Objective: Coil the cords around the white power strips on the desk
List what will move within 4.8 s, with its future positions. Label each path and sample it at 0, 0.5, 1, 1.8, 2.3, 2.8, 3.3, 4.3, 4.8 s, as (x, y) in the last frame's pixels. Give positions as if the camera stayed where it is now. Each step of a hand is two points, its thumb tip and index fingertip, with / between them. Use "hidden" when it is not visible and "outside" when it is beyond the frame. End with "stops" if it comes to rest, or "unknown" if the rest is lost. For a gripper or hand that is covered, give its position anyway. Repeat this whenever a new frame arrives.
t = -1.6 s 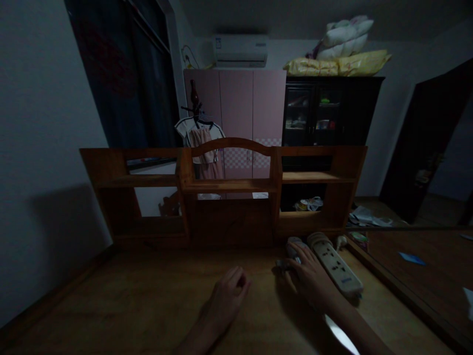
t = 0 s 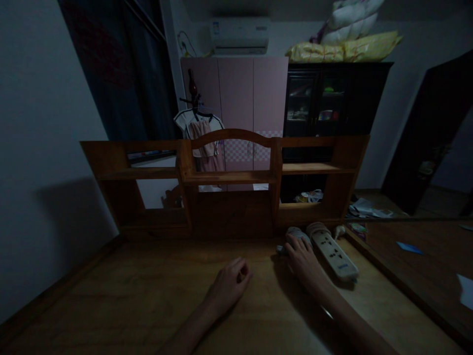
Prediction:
white and blue power strip with coiled cord: (302, 248) (303, 248) (274, 262) (280, 273) (280, 273) (278, 273) (269, 272) (270, 261) (271, 261)
left hand: (250, 272)/(248, 277) (250, 272)/(248, 277) (261, 281)/(261, 265) (257, 275)/(258, 271) (257, 275)/(258, 270) (259, 279)/(260, 273) (257, 273)/(252, 269) (267, 287)/(262, 278) (259, 281)/(254, 278)
right hand: (288, 255)/(285, 248) (288, 251)/(288, 242) (263, 281)/(261, 268) (277, 264)/(280, 256) (276, 269)/(281, 258) (275, 271)/(280, 259) (266, 282)/(272, 246) (273, 269)/(279, 239) (271, 270)/(279, 239)

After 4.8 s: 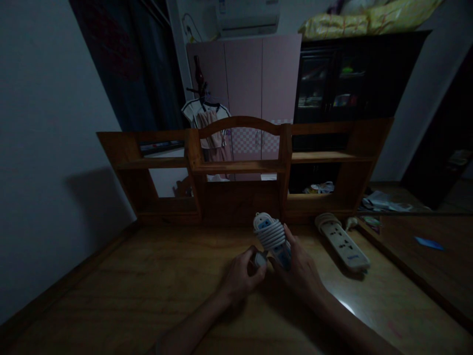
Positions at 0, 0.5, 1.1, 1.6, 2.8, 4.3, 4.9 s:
white and blue power strip with coiled cord: (277, 246) (277, 245) (274, 246) (276, 244) (267, 246) stops
left hand: (265, 266)/(261, 263) (264, 270)/(260, 264) (270, 272)/(261, 264) (265, 267)/(262, 263) (260, 254)/(260, 257) (256, 249)/(254, 264) (257, 250)/(262, 265)
right hand: (277, 256)/(286, 227) (276, 258)/(286, 227) (277, 264)/(286, 229) (278, 255)/(285, 228) (272, 264)/(279, 229) (271, 265)/(275, 233) (273, 263)/(273, 235)

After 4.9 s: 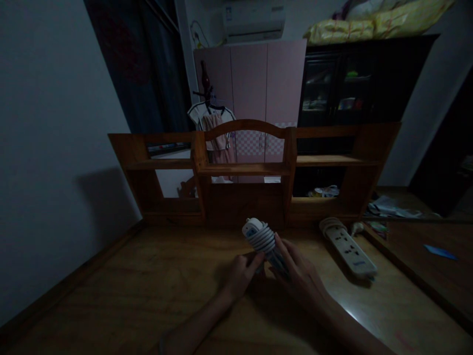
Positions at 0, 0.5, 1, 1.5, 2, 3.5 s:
left hand: (261, 253)/(266, 268) (271, 266)/(267, 264) (272, 267)/(268, 263) (275, 274)/(274, 264) (277, 277)/(276, 265) (275, 267)/(274, 262)

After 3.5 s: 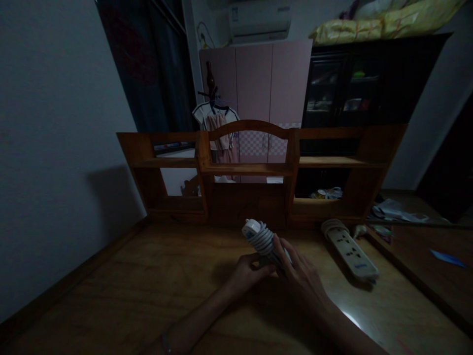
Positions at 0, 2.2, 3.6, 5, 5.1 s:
white and blue power strip with coiled cord: (268, 248) (135, 242) (131, 254) stops
cream-white power strip with coiled cord: (350, 250) (350, 250) (285, 256) stops
left hand: (275, 267)/(274, 262) (183, 224)/(186, 232) (267, 258)/(262, 242) (265, 256)/(271, 264) (265, 257)/(272, 261)
right hand: (283, 264)/(276, 241) (324, 238)/(328, 220) (285, 256)/(280, 248) (282, 265)/(281, 248) (281, 271)/(285, 245)

